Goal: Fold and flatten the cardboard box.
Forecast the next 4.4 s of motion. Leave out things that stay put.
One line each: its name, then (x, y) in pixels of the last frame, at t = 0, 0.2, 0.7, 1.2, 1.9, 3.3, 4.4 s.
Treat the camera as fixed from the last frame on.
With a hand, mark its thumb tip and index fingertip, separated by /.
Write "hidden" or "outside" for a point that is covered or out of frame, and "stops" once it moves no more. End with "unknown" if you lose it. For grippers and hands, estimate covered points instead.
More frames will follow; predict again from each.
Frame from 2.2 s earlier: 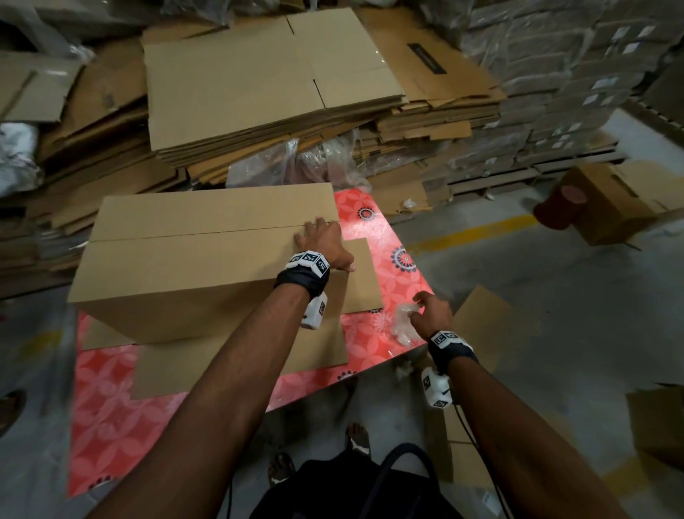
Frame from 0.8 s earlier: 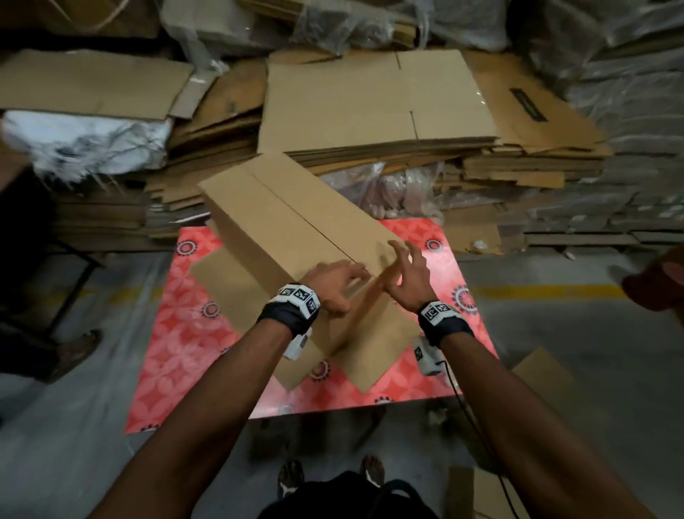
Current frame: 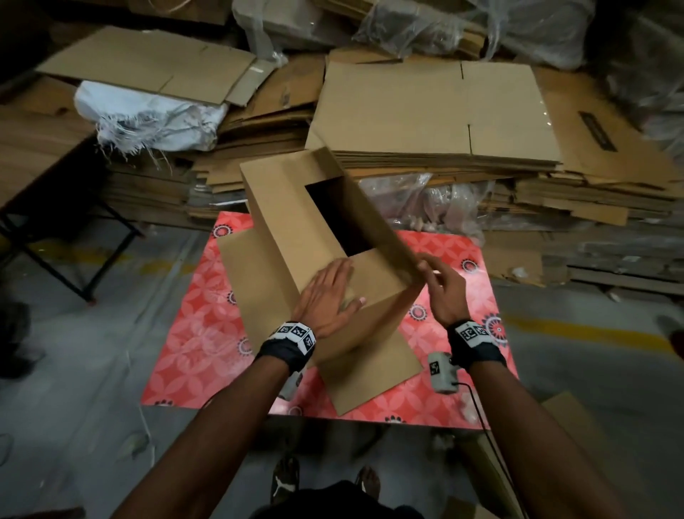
brown cardboard box: (321, 262) (334, 254) (329, 257) (335, 251) (323, 257) (326, 247) (351, 254)
left hand: (362, 297)/(350, 260) (362, 297)/(353, 268) (362, 297)/(353, 271) (351, 287)/(360, 265) (261, 283)/(272, 263) (368, 303)/(360, 278) (383, 291)/(377, 268)
right hand: (422, 263)/(417, 259) (456, 255)/(462, 252) (431, 276)/(436, 278) (400, 285)/(390, 264) (346, 291)/(349, 274) (411, 254)/(415, 248) (413, 292)/(417, 276)

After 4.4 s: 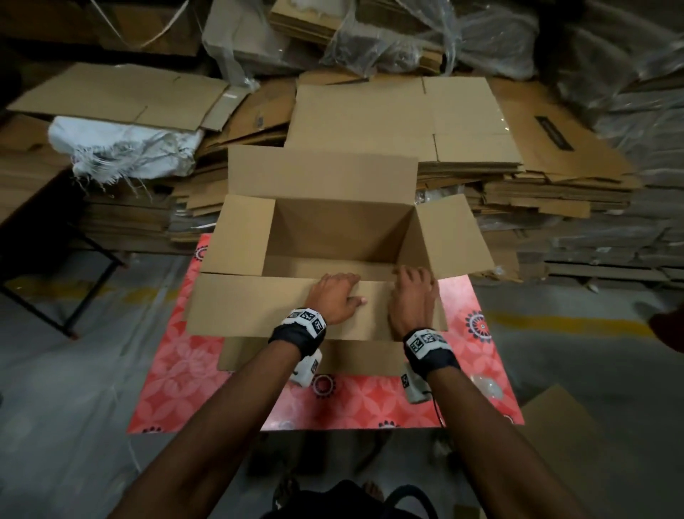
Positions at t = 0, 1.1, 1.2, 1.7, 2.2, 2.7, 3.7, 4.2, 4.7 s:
brown cardboard box: (331, 262) (312, 254) (309, 259) (312, 259) (304, 256) (301, 257) (337, 246) (347, 283) (345, 287)
left hand: (365, 296)/(358, 275) (203, 233)/(203, 208) (177, 237)/(183, 218) (228, 276)/(197, 255) (265, 344)/(266, 278) (256, 265)/(177, 253) (249, 233)/(214, 203) (273, 272)/(258, 245) (277, 284)/(271, 263)
right hand: (393, 294)/(396, 279) (299, 296)/(298, 280) (300, 297)/(298, 282) (300, 294)/(297, 279) (297, 351)/(294, 288) (355, 276)/(427, 270) (416, 237)/(451, 217) (420, 280)/(445, 252) (411, 280)/(435, 263)

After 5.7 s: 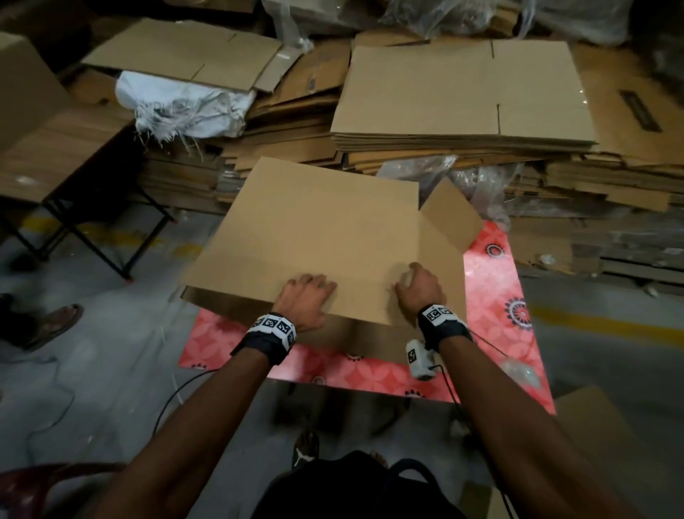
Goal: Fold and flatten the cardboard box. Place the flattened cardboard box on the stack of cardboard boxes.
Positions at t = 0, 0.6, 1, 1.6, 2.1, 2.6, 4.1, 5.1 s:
brown cardboard box: (331, 246) (329, 274) (329, 269) (334, 257) (360, 209) (381, 195) (522, 48) outside
left hand: (320, 315)/(331, 284) (306, 344)/(311, 325) (325, 365)/(327, 339) (329, 305)/(332, 298) (323, 266)/(326, 183) (285, 187)/(296, 145) outside outside
right hand: (396, 284)/(411, 268) (369, 354)/(376, 335) (371, 366)/(376, 345) (386, 317)/(380, 307) (417, 210)/(413, 201) (450, 180)/(447, 170) outside outside

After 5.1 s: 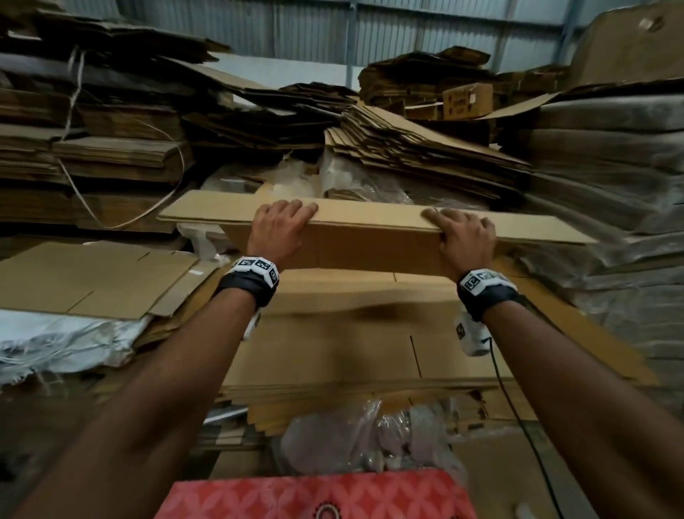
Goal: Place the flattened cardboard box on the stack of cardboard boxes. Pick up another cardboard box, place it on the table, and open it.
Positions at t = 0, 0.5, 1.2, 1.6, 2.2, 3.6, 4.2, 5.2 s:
brown cardboard box: (374, 230) (382, 303) (383, 315) (383, 322) outside stops
left hand: (296, 229)/(310, 207) (301, 350)/(310, 339) (311, 382)/(311, 367) (312, 386)/(312, 368) (333, 436)/(331, 413) unknown
right hand: (444, 234)/(428, 211) (421, 355)/(406, 337) (425, 385)/(409, 354) (427, 384)/(411, 354) (423, 435)/(418, 409) unknown

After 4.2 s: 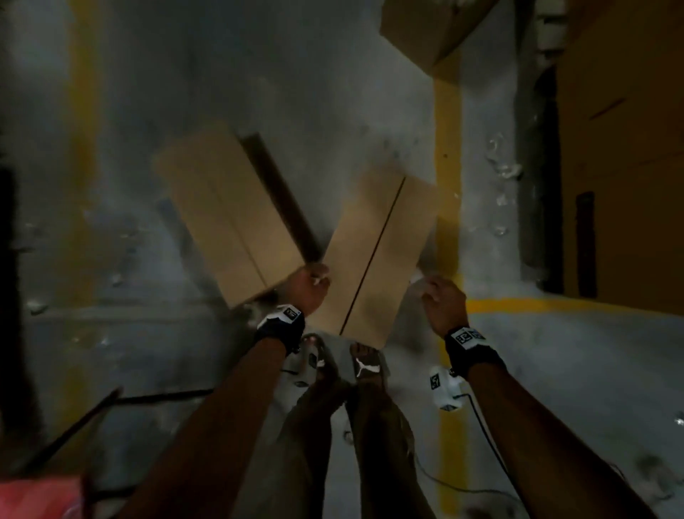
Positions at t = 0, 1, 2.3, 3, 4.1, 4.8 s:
brown cardboard box: (374, 257) (395, 232) hidden hidden hidden hidden
left hand: (324, 284)/(324, 279) (352, 232)/(358, 195) unknown
right hand: (426, 297)/(424, 286) (407, 254)/(440, 220) unknown

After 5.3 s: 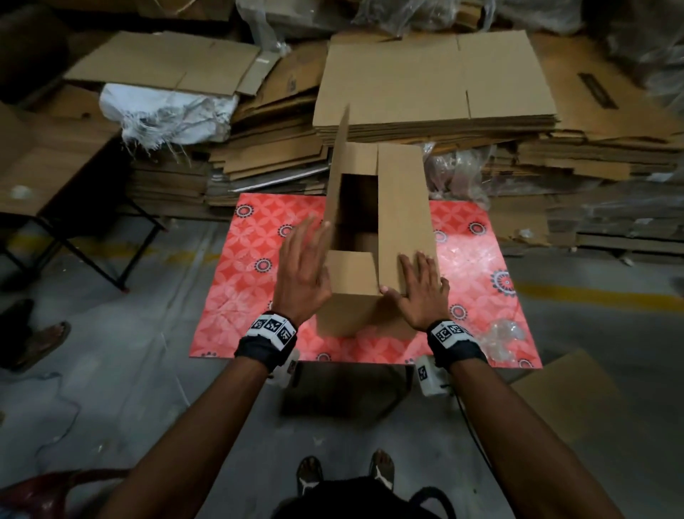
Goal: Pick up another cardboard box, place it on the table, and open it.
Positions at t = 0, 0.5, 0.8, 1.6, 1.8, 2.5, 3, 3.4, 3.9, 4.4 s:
brown cardboard box: (374, 235) (355, 235) (359, 234) (362, 237) (355, 233) (371, 236) (371, 237) (377, 240) (380, 230) (359, 226)
left hand: (323, 263)/(324, 222) (325, 276)/(299, 261) (331, 278)/(307, 259) (331, 277)/(311, 257) (332, 282)/(325, 255) (366, 290)/(357, 263) (379, 308)/(381, 251) (335, 293)/(381, 250) (297, 256)/(320, 219) (283, 306)/(289, 282)
right hand: (384, 285)/(403, 255) (386, 285)/(403, 255) (385, 284)/(402, 256) (381, 286)/(377, 266) (384, 277)/(387, 261) (424, 297)/(441, 303) (452, 292)/(433, 259) (414, 309)/(406, 278) (367, 297)/(382, 262) (351, 284)/(373, 262)

